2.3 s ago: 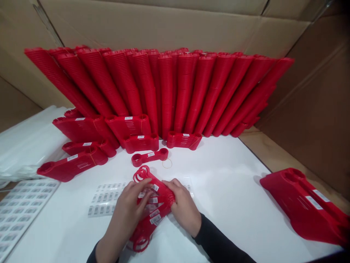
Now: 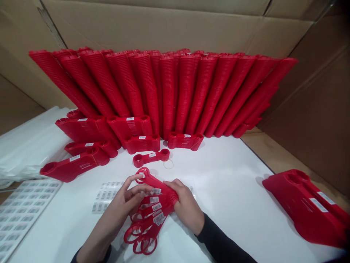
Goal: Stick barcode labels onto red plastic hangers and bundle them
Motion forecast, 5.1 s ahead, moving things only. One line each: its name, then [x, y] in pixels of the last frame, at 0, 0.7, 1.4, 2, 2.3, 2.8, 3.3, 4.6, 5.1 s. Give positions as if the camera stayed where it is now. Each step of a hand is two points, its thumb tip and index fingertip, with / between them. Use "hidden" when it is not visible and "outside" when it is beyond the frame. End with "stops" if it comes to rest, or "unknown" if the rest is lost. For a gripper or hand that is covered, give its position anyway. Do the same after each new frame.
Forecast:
bunch of red plastic hangers: [155, 207] [154, 208] [155, 212] [155, 212] [156, 209] [155, 209] [155, 211] [153, 216] [152, 217]
left hand: [148, 189]/[145, 177] [148, 190]/[144, 177] [151, 192]/[152, 178] [151, 191]/[151, 179] [152, 196]/[153, 189] [152, 190]/[149, 183] [152, 189]/[151, 184] [138, 182]/[139, 172] [138, 181]/[136, 175]
right hand: [172, 197]/[159, 184] [174, 199]/[158, 186] [170, 201]/[155, 189] [169, 201]/[155, 189] [174, 201]/[159, 188] [176, 203]/[159, 186] [173, 203]/[157, 187] [168, 205]/[152, 195] [165, 204]/[151, 193]

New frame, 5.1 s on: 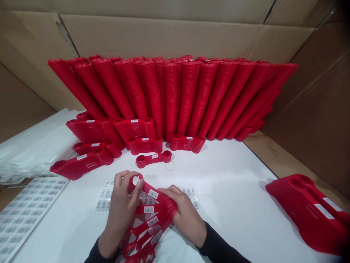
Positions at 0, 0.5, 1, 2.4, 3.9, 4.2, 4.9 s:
barcode label sheet: [144, 196] [143, 195] [120, 192] stops
left hand: [141, 180]/[139, 175] [125, 186]/[128, 180] [130, 181]/[129, 176] [140, 189]/[141, 182] [156, 190]/[156, 194] [156, 189]/[157, 194] [157, 191]/[156, 191]
right hand: [167, 203]/[153, 192] [168, 200]/[157, 190] [170, 201]/[157, 189] [168, 199]/[156, 186] stops

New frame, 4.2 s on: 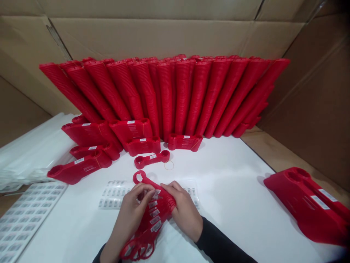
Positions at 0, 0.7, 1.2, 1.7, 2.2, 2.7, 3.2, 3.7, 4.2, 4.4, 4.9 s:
barcode label sheet: [118, 194] [118, 194] [118, 194] [118, 194] [140, 192] [140, 192] [117, 192] stops
left hand: [155, 189]/[156, 194] [155, 192]/[155, 191] [150, 185]/[143, 177] [134, 183]/[134, 175] [122, 183]/[127, 177] [121, 184]/[122, 186] [154, 192]/[155, 196] [153, 190]/[155, 193] [155, 190]/[153, 184] [149, 186]/[147, 179] [133, 183]/[132, 179]
right hand: [168, 199]/[155, 187] [168, 201]/[154, 186] [167, 203]/[153, 187] [167, 195]/[158, 180] [167, 198]/[157, 183] [170, 199]/[157, 186] [169, 200]/[157, 185] [170, 202]/[155, 187] [170, 205]/[154, 187] [168, 206]/[152, 189] [167, 199]/[157, 183]

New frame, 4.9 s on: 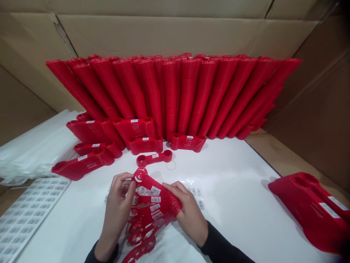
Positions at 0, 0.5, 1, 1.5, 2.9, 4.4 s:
barcode label sheet: [145, 191] [145, 191] [127, 194] [123, 190] stops
left hand: [135, 181]/[134, 177] [114, 180]/[120, 174] [126, 182]/[129, 181] [141, 188]/[145, 185] [153, 193]/[156, 190] [138, 180]/[134, 180]

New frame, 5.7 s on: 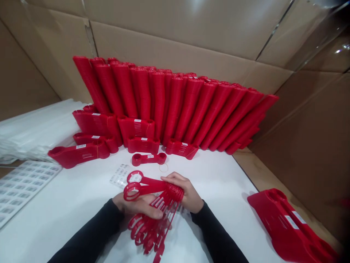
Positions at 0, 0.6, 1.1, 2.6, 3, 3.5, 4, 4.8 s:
bunch of red plastic hangers: [156, 205] [156, 208] [157, 207] [156, 190] [158, 195] [162, 190] [155, 196] [155, 198]
barcode label sheet: [122, 178] [122, 178] [122, 178] [122, 178] [122, 178] [122, 178] [141, 186] [150, 187]
left hand: [161, 213]/[166, 216] [158, 218]/[165, 213] [157, 218]/[160, 219] [157, 201]/[161, 199] [156, 171]/[149, 153] [132, 156]/[136, 156] [123, 169]/[128, 167] [153, 172]/[153, 174]
right hand: [168, 189]/[160, 179] [166, 191]/[157, 183] [166, 190]/[158, 183] [171, 185]/[162, 175] [170, 185]/[160, 177] [175, 183]/[166, 172] [167, 187]/[158, 179] [172, 191]/[157, 177]

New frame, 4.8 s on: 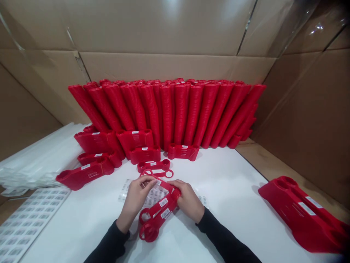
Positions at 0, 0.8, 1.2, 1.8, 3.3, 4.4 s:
bunch of red plastic hangers: [162, 206] [161, 208] [161, 209] [163, 205] [163, 190] [160, 204]
barcode label sheet: [155, 195] [155, 195] [155, 195] [153, 194] [158, 187] [158, 187]
left hand: [157, 180]/[158, 182] [159, 181]/[158, 185] [142, 173]/[141, 171] [128, 182]/[130, 183] [143, 179]/[139, 168] [155, 182]/[155, 187]
right hand: [179, 196]/[162, 184] [178, 199]/[161, 185] [176, 199]/[160, 186] [177, 195]/[163, 184] [179, 188]/[169, 174] [178, 198]/[162, 182]

